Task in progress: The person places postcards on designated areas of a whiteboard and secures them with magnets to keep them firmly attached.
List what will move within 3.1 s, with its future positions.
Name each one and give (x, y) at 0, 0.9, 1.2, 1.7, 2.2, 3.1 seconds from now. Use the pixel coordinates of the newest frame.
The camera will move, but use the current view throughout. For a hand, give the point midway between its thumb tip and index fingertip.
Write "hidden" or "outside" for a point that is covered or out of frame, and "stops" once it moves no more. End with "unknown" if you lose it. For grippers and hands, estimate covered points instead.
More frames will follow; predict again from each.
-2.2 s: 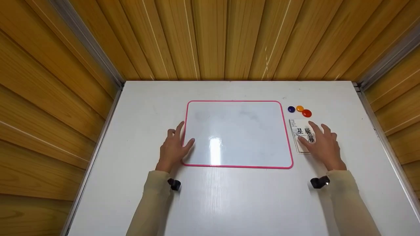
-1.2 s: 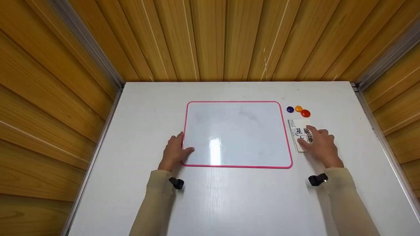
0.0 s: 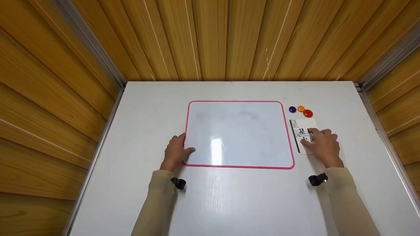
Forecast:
white postcard with large black Chinese characters: (306, 135) (309, 132) (309, 132) (307, 129) (302, 126) (291, 123)
right hand: (309, 138) (322, 132) (321, 130) (321, 127) (316, 125) (304, 122)

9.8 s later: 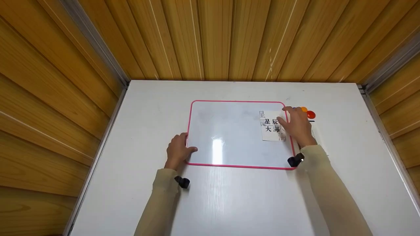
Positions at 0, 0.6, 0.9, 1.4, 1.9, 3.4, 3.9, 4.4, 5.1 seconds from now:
round red magnet: (311, 115) (311, 115) (311, 115) (311, 115) (310, 115) (310, 114) (312, 114) (309, 111) (301, 108)
right hand: (284, 115) (294, 109) (299, 108) (307, 110) (311, 113) (312, 117) (314, 117) (311, 115) (302, 111)

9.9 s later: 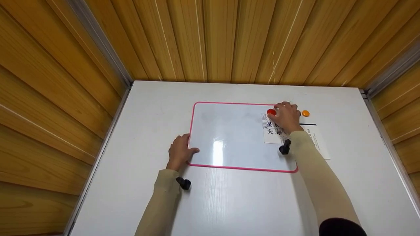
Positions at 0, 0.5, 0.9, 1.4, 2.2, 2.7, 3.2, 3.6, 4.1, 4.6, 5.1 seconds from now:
right hand: (275, 114) (277, 113) (279, 111) (285, 111) (297, 117) (310, 124) (320, 132) (324, 137) (323, 139) (320, 143) (318, 146)

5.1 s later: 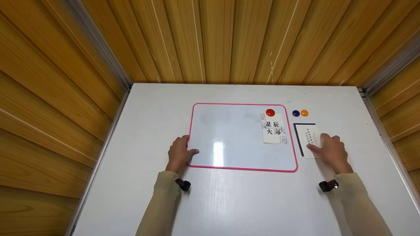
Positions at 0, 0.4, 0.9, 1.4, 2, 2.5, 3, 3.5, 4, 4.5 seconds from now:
white postcard with small vertical text: (313, 141) (313, 142) (313, 141) (313, 141) (314, 139) (315, 138) (316, 135) (315, 131) (311, 129) (308, 127)
right hand: (317, 145) (318, 145) (318, 145) (321, 142) (329, 137) (328, 137) (329, 132) (328, 130) (325, 127) (322, 125)

